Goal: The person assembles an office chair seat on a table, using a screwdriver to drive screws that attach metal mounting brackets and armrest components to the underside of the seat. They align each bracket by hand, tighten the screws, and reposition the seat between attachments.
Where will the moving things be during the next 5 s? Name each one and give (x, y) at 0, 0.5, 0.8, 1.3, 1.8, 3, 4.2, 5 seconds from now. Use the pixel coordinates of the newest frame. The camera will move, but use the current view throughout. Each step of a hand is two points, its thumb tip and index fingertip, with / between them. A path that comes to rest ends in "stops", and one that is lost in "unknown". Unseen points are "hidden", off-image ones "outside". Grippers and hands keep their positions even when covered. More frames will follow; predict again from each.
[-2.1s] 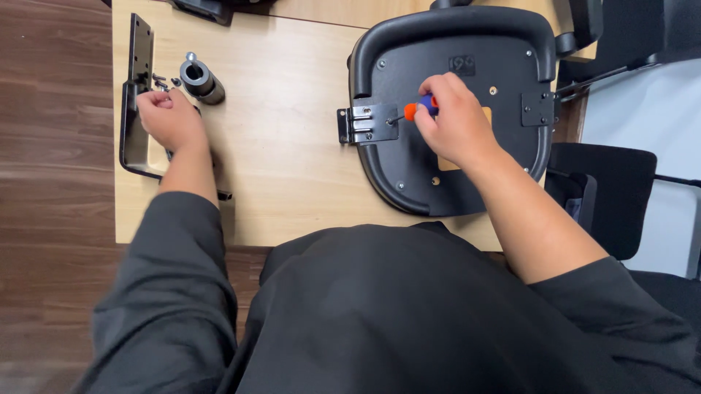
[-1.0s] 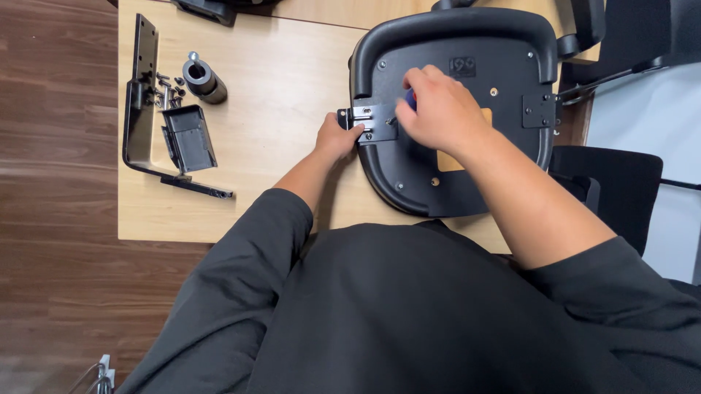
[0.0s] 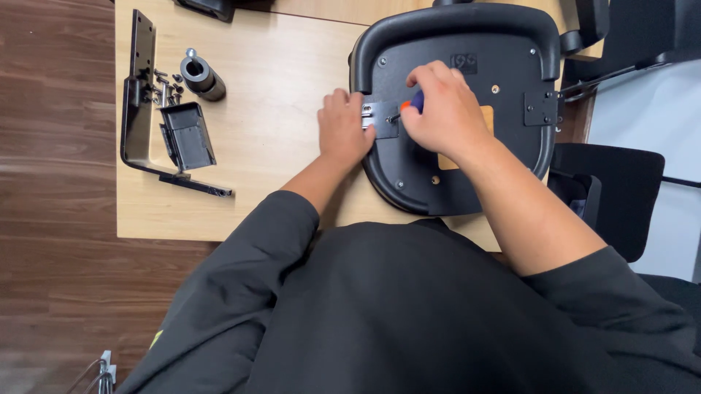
orange and blue screwdriver: (411, 105) (408, 109) (407, 108) (409, 105) (420, 107) (442, 123) (397, 130) (373, 129)
black metal mounting bracket: (372, 120) (354, 116) (353, 116) (353, 116) (352, 116) (365, 109) (360, 123) (360, 123)
left hand: (370, 128)/(355, 98) (391, 129)/(391, 114) (391, 126)/(392, 115) (388, 126)/(389, 116) (393, 124)/(386, 112) (395, 114)/(378, 124) (190, 103)/(183, 100) (336, 123)/(329, 123)
right hand: (414, 109)/(410, 85) (411, 106)/(412, 86) (415, 111)/(406, 93) (416, 109)/(413, 79) (424, 110)/(425, 100) (446, 125)/(450, 114) (404, 128)/(405, 119) (372, 125)/(382, 114)

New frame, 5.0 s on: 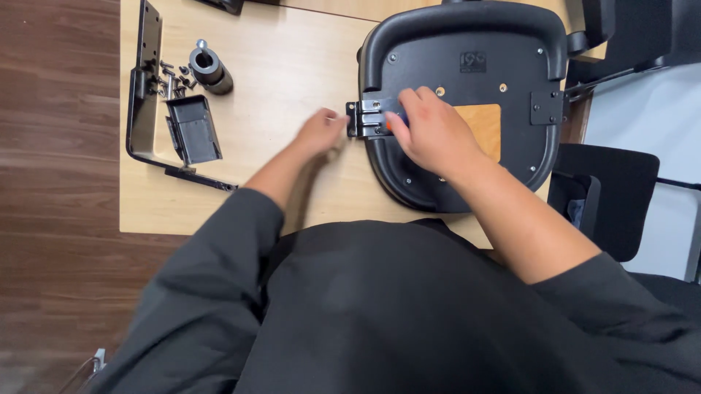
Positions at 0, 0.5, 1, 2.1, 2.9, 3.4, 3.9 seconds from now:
orange and blue screwdriver: (391, 124) (375, 127) (379, 125) (383, 121) (386, 128) stops
left hand: (345, 118)/(337, 118) (357, 114)/(353, 121) (356, 116)/(353, 121) (362, 118)/(354, 124) (361, 120)/(344, 115) (379, 136)/(381, 121) (377, 134)/(379, 124)
right hand: (391, 119)/(401, 109) (377, 129)/(378, 117) (384, 127)/(375, 111) (385, 121)/(383, 105) (387, 106)/(399, 102) (387, 125)/(389, 101) (391, 125)/(389, 111)

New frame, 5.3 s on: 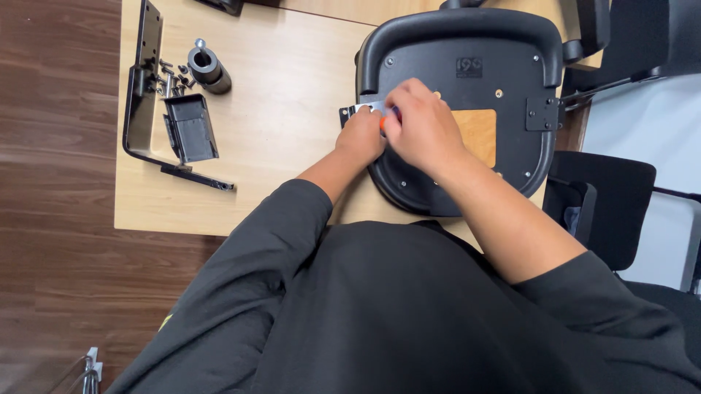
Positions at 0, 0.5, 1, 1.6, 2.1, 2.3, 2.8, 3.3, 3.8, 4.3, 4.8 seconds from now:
orange and blue screwdriver: (384, 121) (395, 120) (403, 124) (419, 126) (406, 133) (408, 135) (411, 138) (418, 146) (558, 134) (576, 117) (562, 124)
black chair seat: (460, 112) (460, 112) (460, 112) (460, 112) (460, 112) (460, 112) (460, 112) (460, 112) (456, 108) (455, 110) (440, 118)
black metal mounting bracket: (367, 112) (368, 110) (366, 108) (289, 131) (289, 131) (289, 131) (290, 111) (246, 56) (245, 49) stops
left hand: (382, 134)/(378, 122) (380, 136)/(378, 121) (379, 130)/(374, 120) (186, 82)/(179, 78) (174, 73)/(174, 70) (191, 81)/(187, 82) (306, 140)/(303, 103) (272, 94)/(268, 61) (391, 104)/(387, 66) (479, 197)/(483, 131) (450, 206)/(452, 140)
right hand: (388, 113)/(395, 108) (386, 124)/(390, 100) (406, 120)/(412, 112) (426, 118)/(431, 120) (415, 125)/(420, 127) (418, 127)/(422, 128) (424, 133)/(426, 135) (434, 141)/(436, 142) (579, 129)/(591, 127) (595, 105)/(603, 104) (578, 114)/(581, 113)

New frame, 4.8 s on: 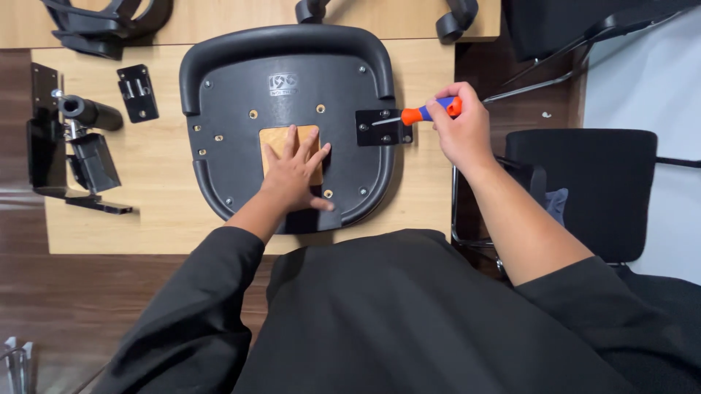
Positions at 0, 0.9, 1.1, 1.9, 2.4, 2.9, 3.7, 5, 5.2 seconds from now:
orange and blue screwdriver: (417, 115) (363, 127) (372, 124) (371, 125) (374, 123) (377, 123) (379, 121) (380, 124) (403, 114)
small dark screw: (363, 128) (344, 130) (349, 130) (348, 131) (350, 131) (350, 131) (349, 131) (353, 131) hidden
left hand: (330, 213)/(328, 145) (367, 147)/(362, 109) (366, 146)/(362, 108) (367, 148)/(362, 110) (367, 148)/(362, 110) (366, 148)/(362, 110) (366, 148)/(361, 110) (362, 139)/(360, 127) (362, 140)/(358, 132)
right hand: (430, 101)/(438, 98) (363, 136)/(363, 115) (372, 127)/(390, 112) (369, 115)/(378, 109) (376, 111)/(380, 107) (379, 110)/(384, 103) (384, 109)/(389, 100) (384, 120)/(393, 113) (410, 106)/(420, 101)

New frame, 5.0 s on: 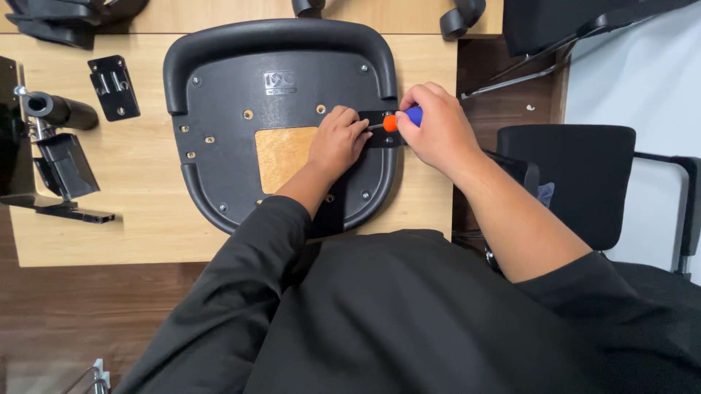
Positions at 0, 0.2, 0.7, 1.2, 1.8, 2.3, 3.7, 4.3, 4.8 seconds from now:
orange and blue screwdriver: (395, 121) (419, 111) (430, 110) (419, 107) (414, 105) (419, 104) (422, 104) (420, 96) (424, 105)
left hand: (369, 135)/(368, 123) (368, 136)/(365, 128) (375, 129)/(364, 124) (388, 135)/(384, 96) stops
right hand: (400, 117)/(409, 110) (427, 102)/(436, 97) (440, 99)/(450, 99) (427, 80)/(448, 92) (427, 75)/(443, 81) (421, 76)/(447, 89) (429, 99)/(426, 78) (439, 98)/(423, 74) (431, 84)/(440, 63)

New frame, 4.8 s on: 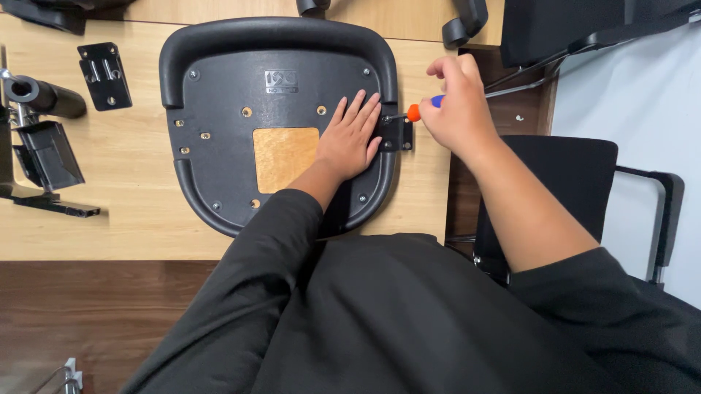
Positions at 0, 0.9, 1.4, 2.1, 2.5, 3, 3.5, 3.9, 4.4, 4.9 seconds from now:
left hand: (379, 140)/(377, 104) (376, 142)/(374, 104) (377, 143)/(375, 106) (377, 143)/(374, 106) (377, 143)/(374, 106) (377, 143)/(375, 106) (377, 143)/(375, 107) (376, 142)/(376, 109) (371, 133)/(356, 130) (362, 132)/(361, 129)
right hand: (426, 90)/(436, 70) (429, 90)/(443, 87) (417, 94)/(433, 76) (423, 99)/(423, 84) (421, 102)/(431, 71) (423, 93)/(435, 83) (422, 106)/(426, 76) (422, 100)/(425, 91) (424, 103)/(427, 95) (416, 99)/(427, 83)

